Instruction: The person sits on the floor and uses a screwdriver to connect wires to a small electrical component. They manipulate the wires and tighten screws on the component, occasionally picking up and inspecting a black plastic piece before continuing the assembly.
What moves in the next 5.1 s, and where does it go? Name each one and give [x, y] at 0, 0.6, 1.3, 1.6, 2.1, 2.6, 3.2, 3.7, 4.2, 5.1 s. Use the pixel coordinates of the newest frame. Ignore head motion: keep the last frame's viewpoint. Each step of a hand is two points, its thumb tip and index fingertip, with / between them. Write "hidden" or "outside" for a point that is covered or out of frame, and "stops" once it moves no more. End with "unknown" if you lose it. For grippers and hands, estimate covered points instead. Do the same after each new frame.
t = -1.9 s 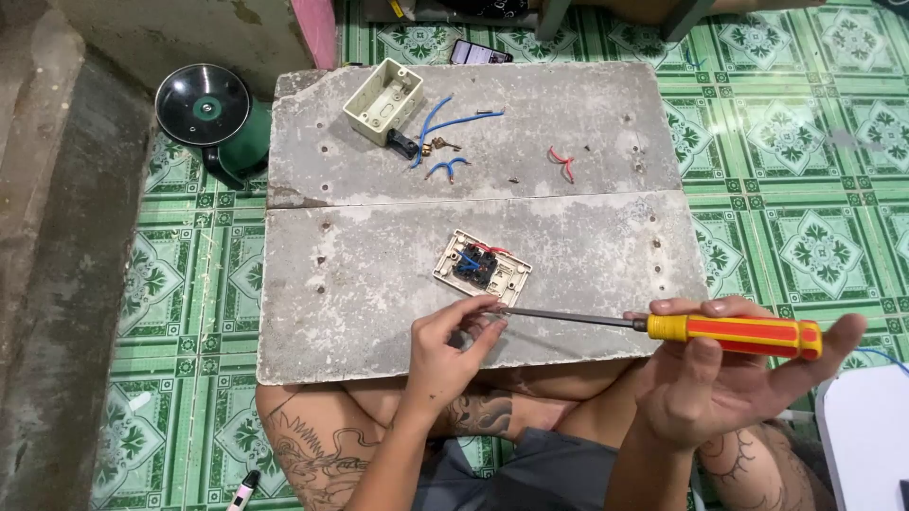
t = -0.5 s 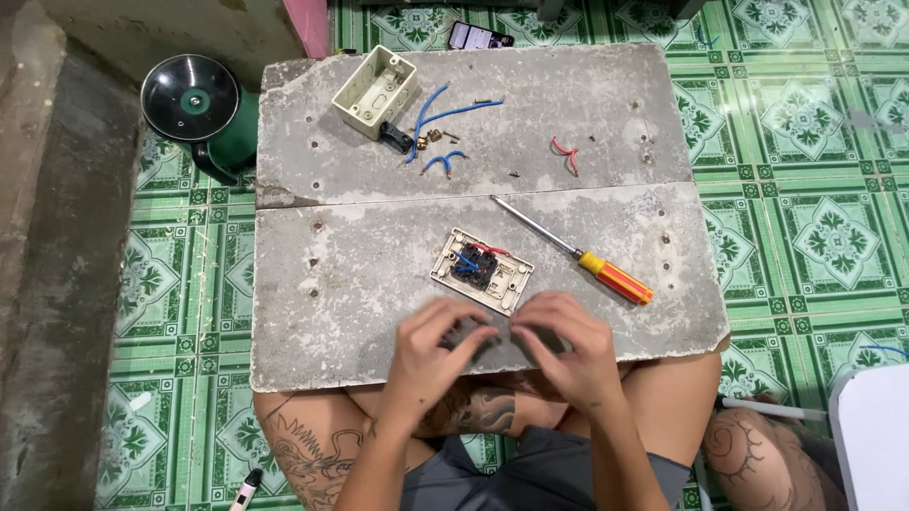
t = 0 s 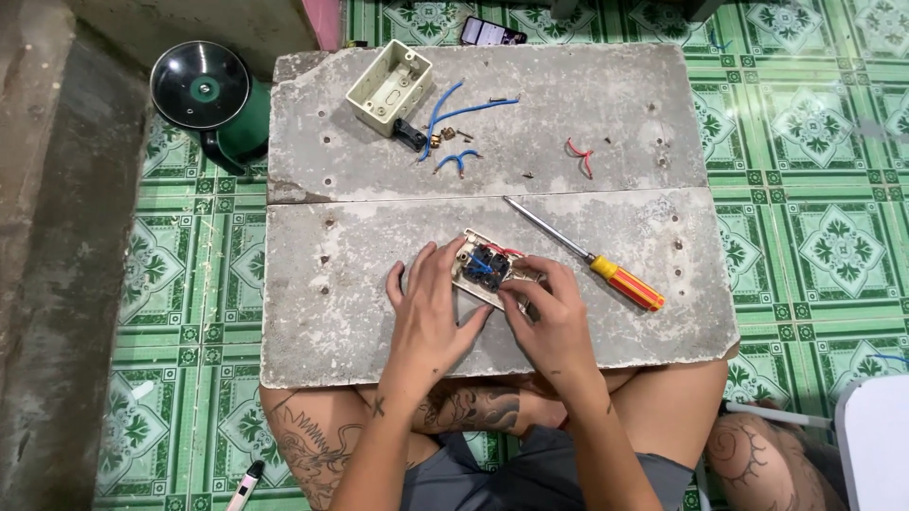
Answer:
red and yellow screwdriver: [596, 264] [596, 264] [596, 264] [596, 264] [596, 264] [592, 259] [653, 273] [570, 318] [561, 308] [559, 306]
left hand: [485, 310]/[460, 234] [487, 309]/[466, 252] [483, 300]/[498, 242] [487, 297]/[495, 253] stops
right hand: [505, 289]/[506, 287] [504, 295]/[505, 287] [497, 298]/[504, 283] [497, 300]/[505, 286] [497, 301]/[501, 283] [611, 275]/[619, 259] [703, 286]/[716, 269] [614, 329]/[638, 329] [599, 319]/[624, 313] [595, 316]/[626, 307]

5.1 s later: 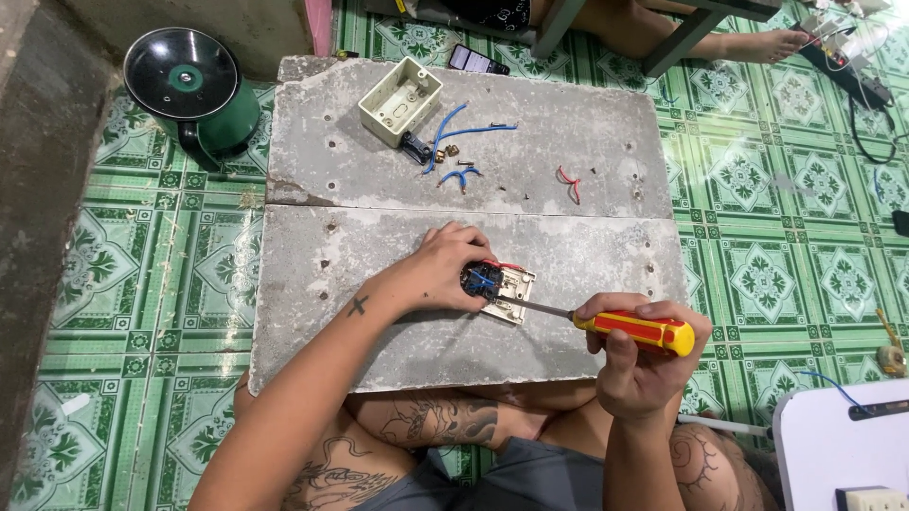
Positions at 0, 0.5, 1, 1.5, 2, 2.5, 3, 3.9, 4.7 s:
red and yellow screwdriver: [588, 319] [575, 305] [560, 283] [557, 288] [626, 270] [588, 254] stops
cream socket plate with wires: [493, 287] [493, 288] [494, 287] [493, 287] [490, 281] [499, 273] [494, 248] [497, 269] [497, 269]
black plastic socket module: [491, 282] [492, 283] [491, 282] [492, 282] [489, 278] [495, 271] [493, 246] [518, 197] [509, 192]
left hand: [486, 304]/[493, 267] [479, 303]/[491, 269] [482, 304]/[493, 269] [480, 304]/[491, 267] [484, 301]/[487, 263] [494, 294]/[496, 256] [497, 262]/[488, 226] [505, 193]/[505, 155] [512, 211]/[505, 179]
right hand: [622, 329]/[648, 321] [581, 318]/[648, 270] [612, 288]/[594, 230] [592, 287]/[592, 253] [674, 293]/[700, 298] [525, 291]/[526, 277] [504, 261]/[499, 237] [524, 218]/[525, 195] [524, 208]/[523, 186]

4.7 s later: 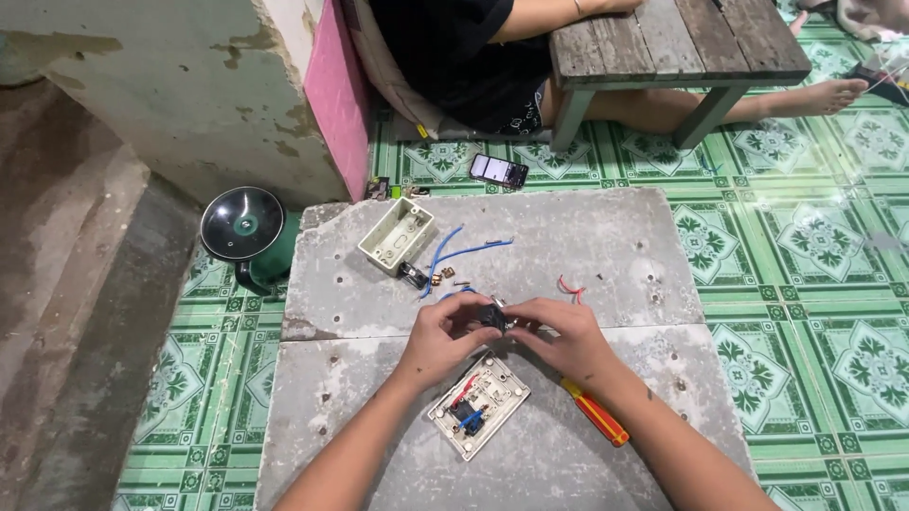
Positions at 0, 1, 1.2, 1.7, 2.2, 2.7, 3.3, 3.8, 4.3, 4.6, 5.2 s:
cream socket plate with wires: [479, 406] [479, 406] [479, 406] [479, 406] [479, 406] [436, 354] [417, 361] stops
black plastic socket module: [493, 317] [490, 309] [487, 306] [496, 327] [514, 314] [521, 307] [511, 315] [535, 367] [509, 346] [506, 338] [508, 332]
small brass terminal: hidden hidden hidden hidden [504, 345] [504, 345] hidden hidden [524, 307] [535, 308] [521, 322]
left hand: [500, 333]/[493, 300] [491, 322]/[486, 293] [489, 317]/[484, 285] [487, 338]/[480, 303] [447, 412]/[452, 363] [425, 397]/[402, 303] [503, 324]/[522, 310] [542, 378]/[545, 354] [518, 355]/[523, 335] [509, 345]/[516, 331] [513, 337]/[512, 331]
right hand: [508, 333]/[502, 312] [505, 341]/[508, 329] [501, 339]/[500, 322] [500, 352]/[494, 336] [516, 326]/[506, 304] [534, 310]/[510, 290] [527, 319]/[501, 293] [514, 343]/[503, 327] [534, 314]/[530, 291] [538, 304]/[531, 296] [528, 323]/[527, 316]

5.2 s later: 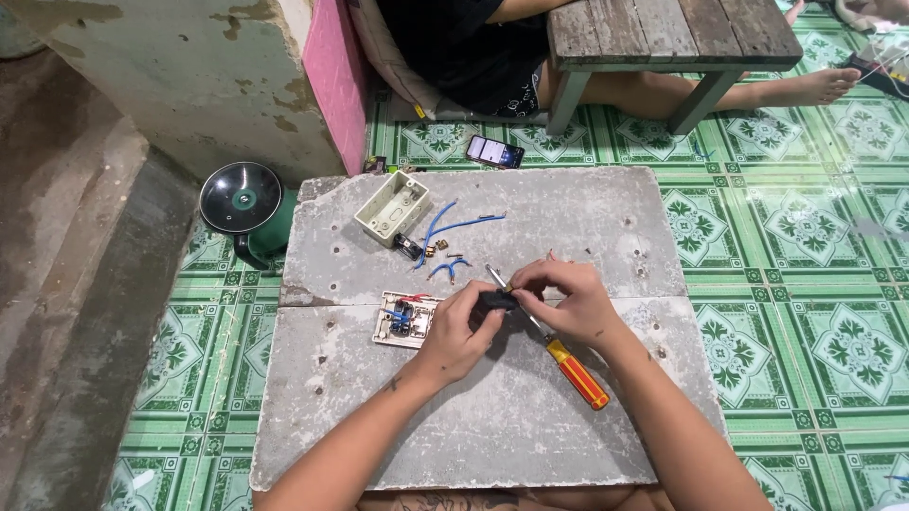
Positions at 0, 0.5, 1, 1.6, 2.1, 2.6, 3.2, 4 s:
black plastic socket module: [496, 299] [492, 295] [499, 299] [494, 298] [484, 289] [485, 283] [494, 292] [494, 291]
left hand: [500, 304]/[499, 299] [497, 298]/[499, 290] [501, 305]/[506, 294] [495, 305]/[501, 296] [492, 299]/[485, 284] [476, 294]/[483, 262] [488, 304]/[496, 278] [495, 301]/[500, 275]
right hand: [515, 291]/[514, 285] [513, 289]/[509, 291] [513, 294]/[516, 296] [511, 297]/[503, 295] [510, 320]/[512, 313] [512, 284]/[508, 274] [519, 282]/[518, 268] [508, 292]/[507, 284]

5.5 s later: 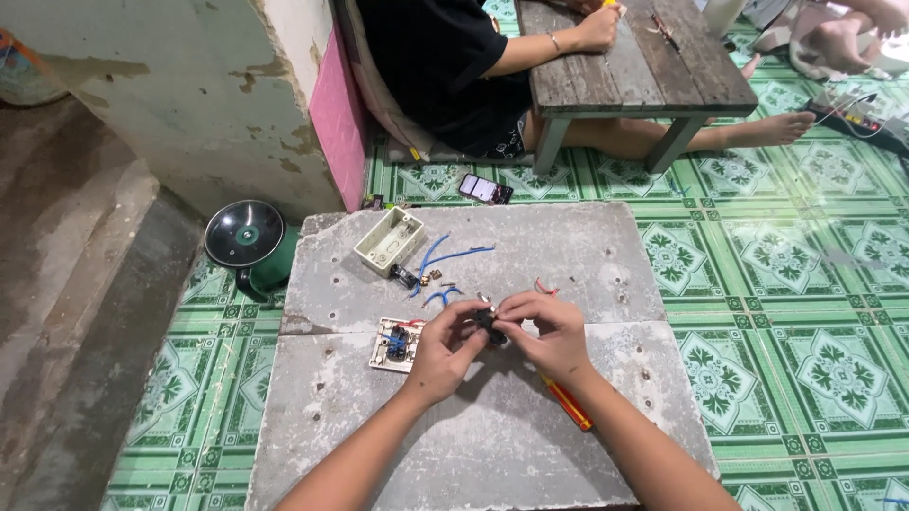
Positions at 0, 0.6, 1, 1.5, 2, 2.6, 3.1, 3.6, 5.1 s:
cream socket plate with wires: [401, 346] [401, 346] [401, 346] [401, 346] [401, 346] [409, 349] [418, 349] [434, 360] [436, 369]
black plastic socket module: [489, 325] [486, 322] [484, 321] [483, 317] [516, 287] [534, 326] [539, 370] [478, 365] [444, 369]
left hand: [487, 334]/[490, 307] [483, 331]/[486, 304] [484, 330]/[488, 301] [484, 328]/[479, 301] [497, 359]/[475, 301] [391, 391]/[362, 297] [405, 388]/[397, 317] [421, 397]/[410, 314] [428, 414]/[427, 333]
right hand: [491, 321]/[498, 321] [494, 316]/[497, 319] [492, 316]/[492, 319] [492, 322]/[487, 297] [515, 302]/[513, 279] [528, 351]/[553, 328] [549, 392]/[550, 366] [471, 383]/[476, 346] [443, 398]/[457, 338]

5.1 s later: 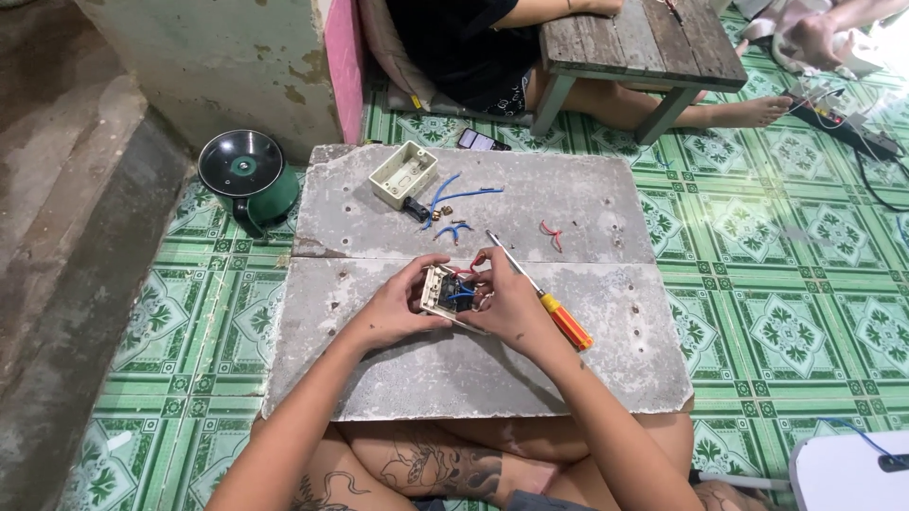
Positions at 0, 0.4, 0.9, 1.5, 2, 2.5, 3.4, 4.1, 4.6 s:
cream socket plate with wires: [453, 295] [452, 295] [451, 297] [452, 296] [443, 284] stops
black plastic socket module: [463, 292] [462, 294] [463, 295] [465, 295] [518, 271] [598, 340] [598, 327] [593, 334] [593, 334]
left hand: [447, 332]/[447, 261] [446, 330]/[443, 260] [444, 333]/[442, 264] [448, 327]/[443, 261] [435, 310]/[422, 251] [424, 319]/[401, 243] [404, 360]/[380, 328] [365, 343]/[333, 310] [319, 354]/[285, 322]
right hand: [462, 319]/[476, 265] [464, 316]/[475, 269] [460, 320]/[470, 279] [466, 318]/[470, 278] [535, 265]/[509, 260] [585, 351]/[587, 330] [573, 334]/[601, 327] [621, 350]/[633, 332] [649, 370]/[665, 336]

